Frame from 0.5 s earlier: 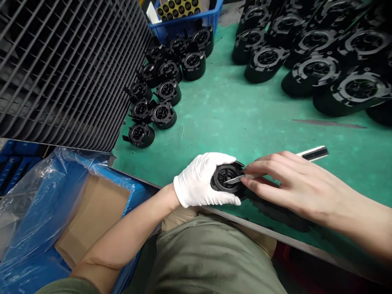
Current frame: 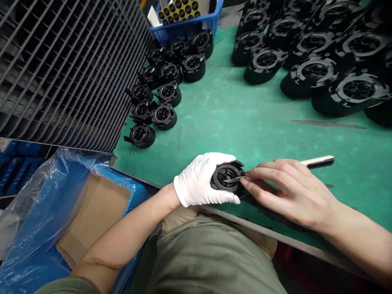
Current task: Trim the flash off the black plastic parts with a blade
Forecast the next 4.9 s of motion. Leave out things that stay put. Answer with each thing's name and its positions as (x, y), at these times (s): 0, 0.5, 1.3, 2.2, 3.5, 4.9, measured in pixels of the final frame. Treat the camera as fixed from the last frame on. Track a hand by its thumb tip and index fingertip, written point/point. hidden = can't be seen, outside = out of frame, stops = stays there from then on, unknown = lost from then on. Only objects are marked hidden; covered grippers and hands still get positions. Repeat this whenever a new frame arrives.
round black plastic part: (227, 180) (234, 180) (235, 177) (237, 178) (238, 176) (232, 178)
slim metal craft knife: (279, 171) (295, 170) (312, 206) (272, 207) (284, 187) hidden
left hand: (247, 213)/(241, 165) (254, 208)/(235, 148) (241, 209)/(216, 169) (251, 210)/(238, 164) (253, 200)/(239, 167) (236, 203)/(245, 161)
right hand: (251, 179)/(240, 174) (262, 171)/(251, 168) (289, 206)/(278, 186) (260, 198)/(266, 214) (263, 175)/(244, 177) unknown

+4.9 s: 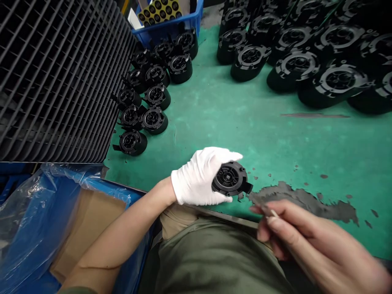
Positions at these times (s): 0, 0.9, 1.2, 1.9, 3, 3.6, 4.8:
round black plastic part: (228, 178) (230, 185) (230, 185) (229, 183) (225, 173) (225, 171) (241, 176)
slim metal craft knife: hidden (261, 230) (262, 234) (260, 236) (297, 177) (274, 169) (301, 159)
left hand: (235, 203)/(239, 159) (244, 191)/(234, 187) (243, 193)/(235, 184) (249, 197)/(238, 180) (223, 182)/(220, 145) (244, 202)/(227, 163) (253, 212)/(253, 149)

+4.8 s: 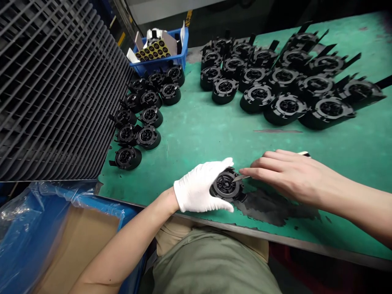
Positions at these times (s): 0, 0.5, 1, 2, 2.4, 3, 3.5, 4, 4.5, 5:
round black plastic part: (226, 185) (226, 185) (227, 185) (249, 186) stops
slim metal craft knife: (271, 167) (282, 172) (288, 185) (310, 194) (302, 194) (302, 193) (304, 182) (294, 160) (287, 154) (286, 154)
left hand: (238, 217)/(234, 160) (237, 213)/(235, 161) (236, 210)/(236, 165) (261, 218)/(250, 167) (257, 219)/(251, 170) (256, 218)/(250, 169) (257, 219)/(248, 169) (256, 217)/(250, 176) (258, 217)/(253, 181) (255, 216)/(255, 182)
right hand: (266, 169)/(241, 172) (267, 176)/(243, 174) (275, 185)/(245, 179) (294, 193)/(270, 168) (296, 196)/(266, 175) (290, 196)/(264, 176) (301, 179)/(261, 172) (284, 167)/(255, 172) (281, 163)/(254, 173) (281, 164)/(252, 172)

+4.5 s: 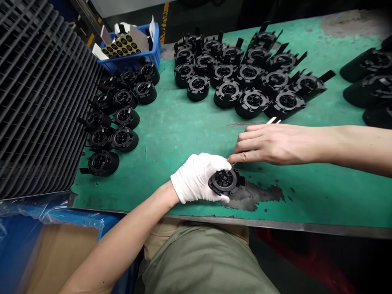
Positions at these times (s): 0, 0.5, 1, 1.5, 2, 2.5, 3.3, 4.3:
slim metal craft knife: (253, 145) (252, 144) (252, 143) (248, 138) (244, 138) (249, 140) (270, 150) (282, 177)
left hand: (234, 205)/(229, 172) (232, 205)/(231, 172) (227, 202)/(228, 170) (226, 200)/(227, 172) (227, 200)/(229, 173) (232, 200)/(230, 176) (232, 200)/(230, 169) (235, 203)/(232, 157)
right hand: (249, 153)/(227, 165) (249, 154)/(225, 164) (250, 152)/(224, 165) (244, 153)/(225, 164) (245, 151)/(225, 163) (247, 152)/(223, 164) (262, 157)/(236, 161) (267, 174)/(243, 166)

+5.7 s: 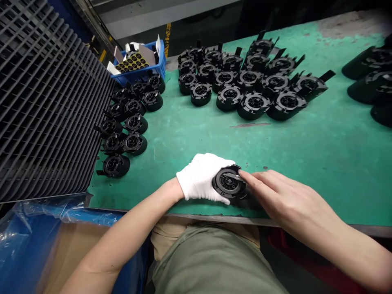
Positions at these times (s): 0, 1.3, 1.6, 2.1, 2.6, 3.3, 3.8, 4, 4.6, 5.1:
round black plastic part: (230, 183) (230, 182) (230, 182) (230, 182) (230, 182) (235, 169) (237, 169) (236, 170) (232, 175) (231, 175)
slim metal craft knife: (273, 186) (275, 179) (273, 181) (275, 180) (277, 180) (275, 147) (270, 145) (267, 144) (270, 151) (276, 153)
left hand: (237, 207)/(235, 173) (237, 207)/(237, 173) (237, 207)/(236, 175) (236, 206)/(236, 174) (235, 201)/(235, 175) (231, 181)/(237, 150) (249, 196)/(241, 150) (247, 194)/(241, 150) (230, 192)/(247, 157) (228, 192)/(240, 167)
right hand: (263, 188)/(236, 171) (260, 181)/(243, 171) (258, 178)/(243, 174) (262, 179)/(240, 174) (262, 176)/(246, 174) (259, 153)/(247, 151) (254, 153)/(243, 153) (251, 153)/(242, 154) (252, 159)/(243, 160) (259, 159)/(245, 162)

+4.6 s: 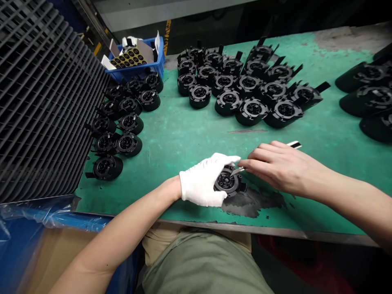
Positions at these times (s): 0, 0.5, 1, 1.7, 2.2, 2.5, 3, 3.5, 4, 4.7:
round black plastic part: (227, 180) (226, 181) (227, 180) (227, 180) (222, 179) (210, 179) (211, 179) (211, 179) (212, 179) (215, 184)
slim metal craft knife: (266, 158) (272, 161) (271, 162) (273, 163) (288, 163) (260, 190) (259, 181) (258, 181) (265, 191) (258, 189)
left hand: (225, 198)/(243, 163) (223, 198)/(236, 173) (222, 197)/(237, 165) (222, 196)/(237, 165) (228, 208)/(225, 165) (214, 207)/(196, 171) (219, 211)/(218, 161) (220, 211)/(219, 161) (222, 207)/(220, 162) (224, 215)/(211, 165)
right hand: (248, 165)/(239, 166) (255, 166)/(241, 168) (251, 168)/(244, 167) (254, 169)/(243, 170) (263, 171)/(253, 167) (242, 192)/(234, 185) (239, 181)/(227, 179) (238, 181)/(230, 181) (246, 188)/(229, 185) (240, 188)/(233, 177)

